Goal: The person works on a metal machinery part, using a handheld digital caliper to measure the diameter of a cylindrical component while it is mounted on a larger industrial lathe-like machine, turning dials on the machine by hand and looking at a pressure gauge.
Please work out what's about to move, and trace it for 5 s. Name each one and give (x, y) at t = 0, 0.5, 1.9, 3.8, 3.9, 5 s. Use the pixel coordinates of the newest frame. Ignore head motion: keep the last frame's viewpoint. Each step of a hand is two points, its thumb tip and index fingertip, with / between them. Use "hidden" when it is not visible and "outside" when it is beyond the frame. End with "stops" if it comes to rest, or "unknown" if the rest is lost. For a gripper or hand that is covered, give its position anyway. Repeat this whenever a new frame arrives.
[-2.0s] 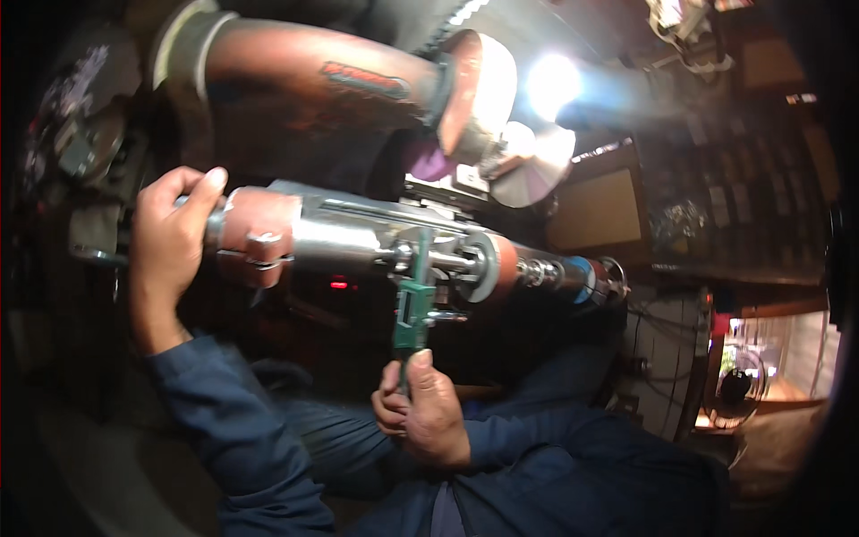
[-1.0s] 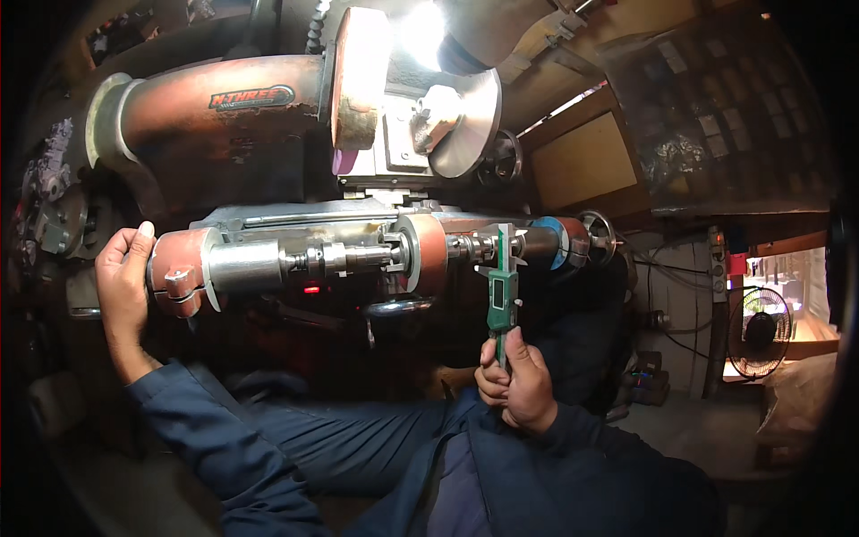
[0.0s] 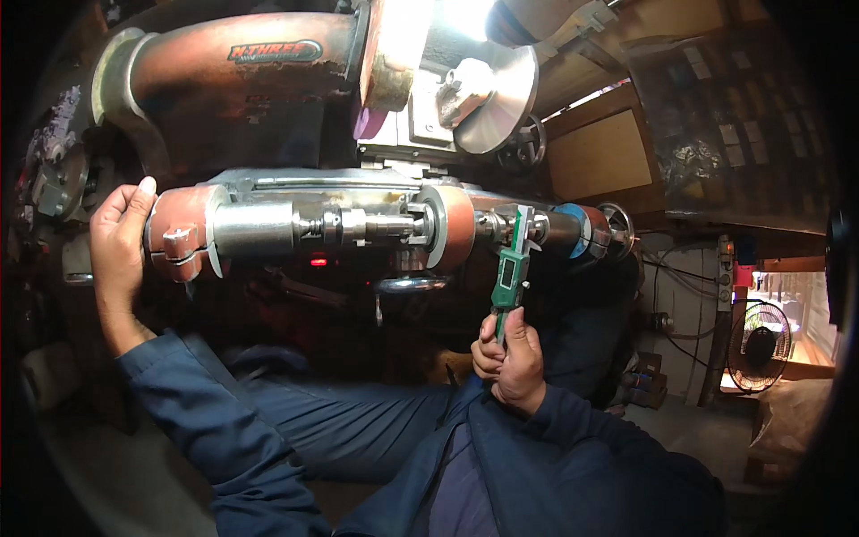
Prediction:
green digital caliper: (510, 275) (522, 271) (526, 271) (384, 283) stops
left hand: (145, 182)/(152, 208) (147, 178)/(153, 202) (385, 237)/(382, 209) (194, 206)/(208, 197) stops
right hand: (523, 305)/(488, 335) (536, 302)/(502, 336) (543, 302)/(504, 337) (397, 331)/(361, 363) (397, 331)/(361, 361) (389, 332)/(357, 360)

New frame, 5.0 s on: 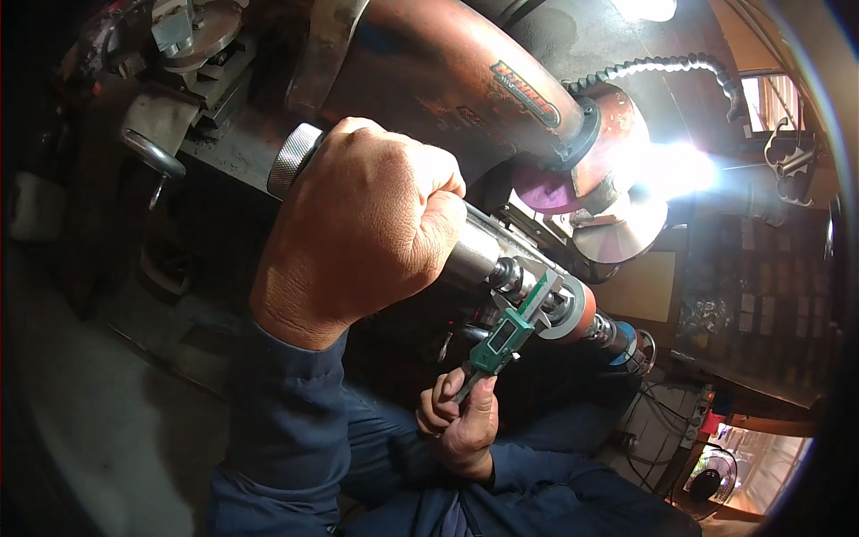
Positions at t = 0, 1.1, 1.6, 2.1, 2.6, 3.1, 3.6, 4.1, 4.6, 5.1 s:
green digital caliper: (507, 336) (524, 333) (518, 331) (513, 335) (532, 348) (518, 349) (510, 336) (513, 335) (529, 325) (523, 331)
left hand: (430, 187)/(436, 184) (447, 180)/(443, 176) (453, 180)/(443, 177) (454, 189)/(444, 184) (444, 186)/(440, 182) (452, 187)/(447, 182) (446, 189)/(441, 184) (460, 192)/(448, 191) (445, 182)/(435, 181) (450, 187)/(440, 185)
right hand: (499, 377)/(449, 390) (519, 374)/(465, 396) (516, 374)/(465, 396) (508, 375)/(455, 395) (515, 396)/(483, 354) (518, 382)/(465, 371) (510, 371)/(457, 362) (510, 374)/(457, 382) (542, 365)/(491, 400) (526, 370)/(470, 397)

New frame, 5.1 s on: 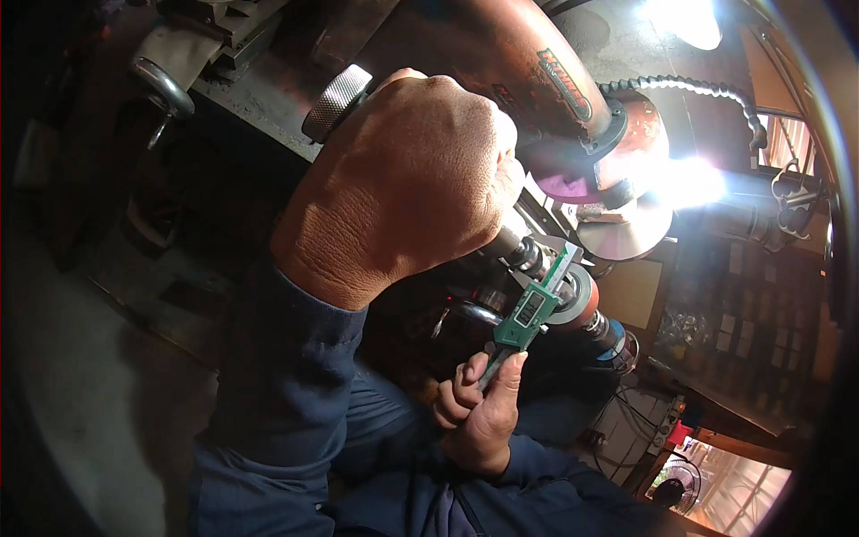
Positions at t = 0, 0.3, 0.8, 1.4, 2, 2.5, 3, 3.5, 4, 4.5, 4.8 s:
green digital caliper: (532, 313) (533, 313) (532, 312) (526, 314) (527, 314) (527, 313) (528, 314) (529, 314) (528, 313) (537, 336) (609, 401)
left hand: (500, 155)/(485, 153) (506, 155)/(488, 152) (511, 157)/(489, 155) (504, 163)/(487, 164) (502, 164)/(488, 159) (500, 157)/(486, 153) (514, 159)/(494, 156) (514, 152)/(485, 166) (516, 153)/(489, 162) (486, 155)/(483, 153) (483, 145)/(492, 151)

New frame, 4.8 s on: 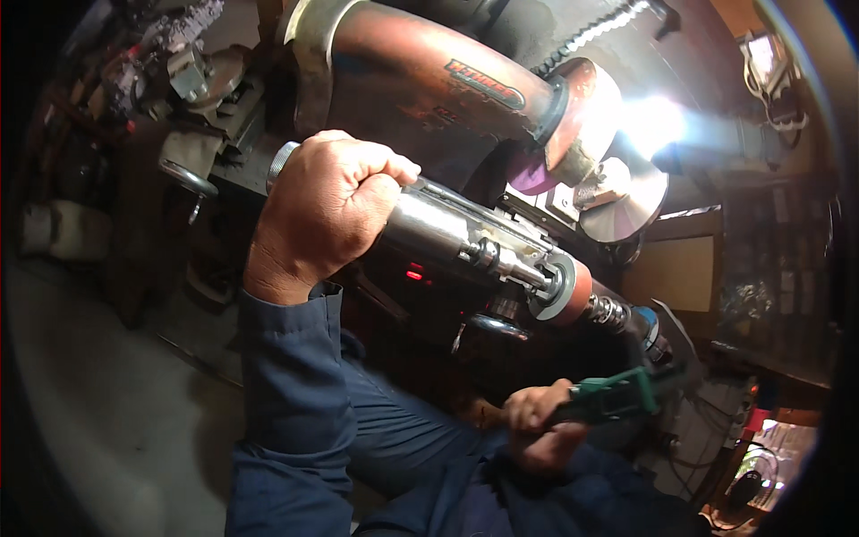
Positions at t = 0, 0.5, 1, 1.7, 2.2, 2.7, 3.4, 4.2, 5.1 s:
green digital caliper: (611, 397) (711, 423) (723, 420) hidden hidden hidden hidden hidden hidden
steel shaft fixture with red clamps: (544, 282) (540, 288) (593, 280) (549, 261) (529, 277) (533, 279) (531, 276) (546, 238) (562, 245)
left hand: (382, 172)/(404, 173) (430, 207)/(444, 196) (483, 254)/(453, 226) (448, 199)/(449, 189) (494, 239)/(472, 228) (251, 146)/(275, 106) (334, 140)/(335, 123) (308, 76)/(310, 92) (244, 59)/(297, 56)
right hand: (579, 426)/(540, 422) (693, 436)/(664, 422) (714, 433)/(702, 426) (618, 442)/(623, 439) (653, 400)/(666, 394) (665, 321)/(667, 304) (651, 321)/(657, 307) (638, 299)/(650, 270) (634, 300)/(642, 284)

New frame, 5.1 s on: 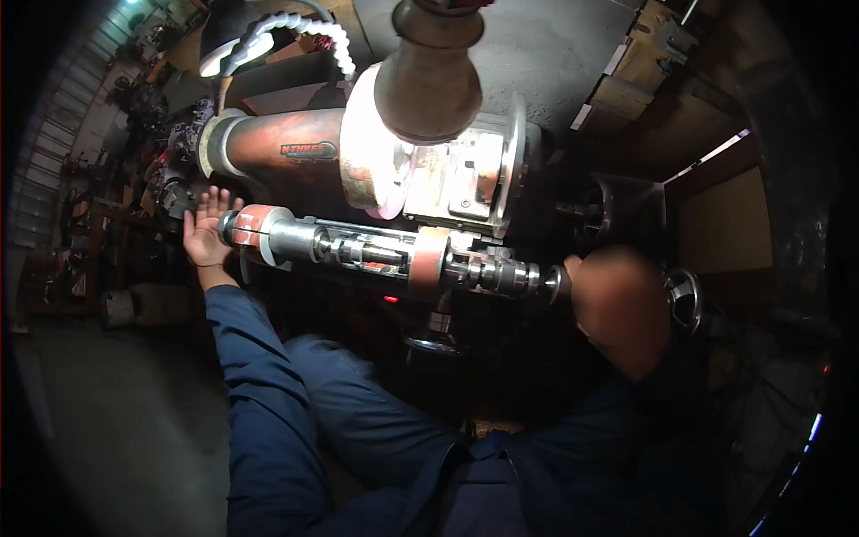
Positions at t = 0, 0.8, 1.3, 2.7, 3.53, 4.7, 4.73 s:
steel shaft fixture with red clamps: (416, 260) (450, 255) (459, 248) (459, 235) (475, 227) (453, 242) (453, 242)
left hand: (195, 197)/(218, 185) (217, 178)/(243, 177) (215, 184)/(241, 175) (298, 175)/(296, 175) (289, 174)/(288, 163) (264, 275)/(276, 266) (275, 274)/(287, 266)
right hand: (590, 294)/(587, 274) (602, 311)/(594, 270) (610, 305)/(602, 265) (681, 265)/(711, 230) (714, 252)/(713, 241) (497, 364)/(488, 348) (441, 365)/(430, 354)

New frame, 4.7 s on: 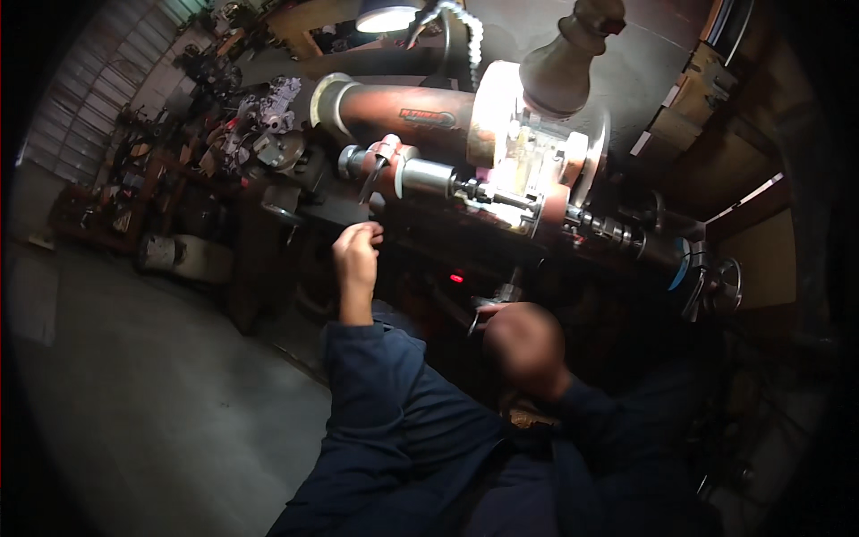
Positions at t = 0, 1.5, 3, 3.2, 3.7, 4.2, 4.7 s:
steel shaft fixture with red clamps: (540, 211) (540, 211) (538, 215) (533, 210) (530, 216) (528, 218) (524, 227)
left hand: (357, 225)/(368, 222) (393, 236)/(392, 229) (400, 139)/(392, 123) (388, 136)/(387, 113) (383, 149)/(383, 155) (380, 150)/(377, 155) (374, 153)/(375, 159)
right hand: (515, 320)/(504, 311) (426, 233)/(423, 235) (661, 217)/(652, 209) (657, 231)/(647, 225) (654, 225)/(645, 222) (656, 253)/(647, 256) (667, 206)/(655, 210)

